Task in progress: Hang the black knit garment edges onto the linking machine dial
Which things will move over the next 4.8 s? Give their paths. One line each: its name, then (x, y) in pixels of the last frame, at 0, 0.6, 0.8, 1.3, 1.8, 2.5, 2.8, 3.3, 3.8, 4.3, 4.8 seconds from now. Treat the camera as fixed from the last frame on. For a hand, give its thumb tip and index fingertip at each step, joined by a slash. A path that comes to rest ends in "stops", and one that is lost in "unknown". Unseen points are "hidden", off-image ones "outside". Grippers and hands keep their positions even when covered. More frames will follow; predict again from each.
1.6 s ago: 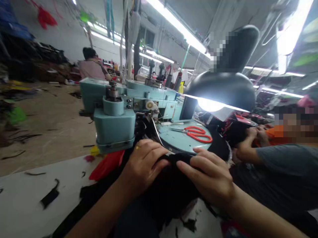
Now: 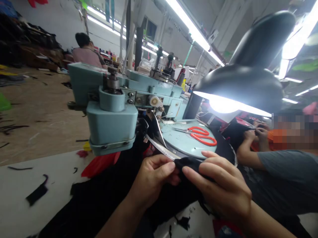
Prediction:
black knit garment: (180, 188) (180, 189) (180, 187) (180, 191) (181, 191) (181, 192) (185, 189) (189, 191) (191, 190) (197, 189) (202, 183)
left hand: (178, 164)/(175, 168) (176, 165)/(173, 166) (177, 166)/(174, 167) (177, 161)/(177, 167) (176, 162)/(173, 165) (177, 160)/(175, 164) (178, 162)/(173, 164) (177, 161)/(172, 163) (174, 161)/(173, 164) (177, 164)/(183, 166) (179, 167)/(186, 166)
right hand: (197, 176)/(185, 174) (196, 173)/(185, 171) (196, 172)/(185, 171) (196, 172)/(184, 171) (194, 173)/(183, 172) (193, 171)/(182, 169) (201, 160)/(193, 155) (207, 168)/(199, 166) (211, 166)/(203, 162) (235, 181)/(230, 183) (232, 165)/(222, 160)

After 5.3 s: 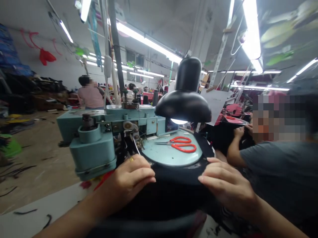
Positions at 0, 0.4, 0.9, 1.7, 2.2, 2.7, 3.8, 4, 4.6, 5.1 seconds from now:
black knit garment: (175, 188) (175, 194) (175, 197) (176, 199) (178, 201) (181, 201) (187, 194) (189, 194) (191, 195) (192, 194)
left hand: (151, 179)/(155, 177) (151, 179)/(157, 178) (154, 183)/(158, 180) (147, 178)/(154, 172) (157, 181)/(162, 177) (161, 181)/(162, 180) (172, 184)/(172, 180) (174, 184)/(176, 181) (170, 182)/(174, 179) (177, 184)/(178, 180)
right hand: (208, 181)/(199, 182) (207, 182)/(199, 183) (203, 181)/(195, 181) (211, 186)/(204, 186) (212, 185)/(206, 186) (212, 186)/(205, 187) (214, 182)/(210, 182) (214, 184)/(210, 183) (223, 182)/(219, 182) (216, 183)/(213, 181)

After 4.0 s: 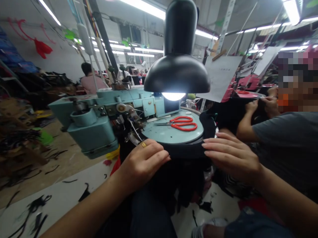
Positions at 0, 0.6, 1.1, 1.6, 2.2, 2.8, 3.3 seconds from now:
black knit garment: (184, 168) (184, 169) (185, 168) (185, 168) (174, 172) (187, 169) (187, 168)
left hand: (169, 160)/(170, 157) (166, 158)/(168, 156) (172, 159)/(172, 156) (171, 158)/(173, 156) (154, 144)/(155, 141) (174, 158)/(175, 156) (175, 159)/(177, 157)
right hand: (211, 158)/(206, 158) (220, 157)/(215, 157) (213, 157)/(210, 156) (221, 148)/(216, 147) (218, 152)/(212, 151) (221, 155)/(214, 155) (217, 148)/(212, 147)

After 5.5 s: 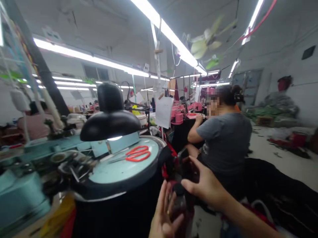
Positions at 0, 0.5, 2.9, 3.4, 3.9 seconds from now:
black smartphone: (185, 167) (203, 211) (187, 212) (191, 217) (189, 216)
right hand: (181, 174)/(182, 155) outside/(220, 214) unknown

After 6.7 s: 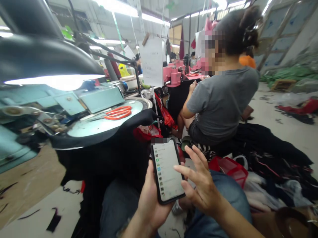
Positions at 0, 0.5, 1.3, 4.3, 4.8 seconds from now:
black smartphone: (168, 171) (169, 171) (149, 171) hidden hidden
left hand: (155, 162)/(175, 158) (154, 162)/(176, 158) (144, 193)/(151, 160) unknown
right hand: (184, 181)/(176, 170) (193, 198)/(181, 178) (219, 188)/(217, 177) unknown

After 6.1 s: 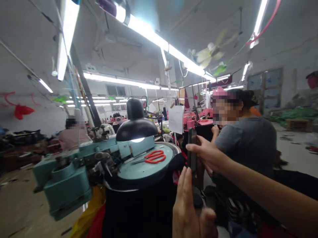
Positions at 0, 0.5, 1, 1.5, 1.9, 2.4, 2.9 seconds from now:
black knit garment: (142, 208) (142, 208) (142, 208) (153, 209) (156, 203) stops
black smartphone: (192, 152) (173, 150) (157, 149) (143, 147) stops

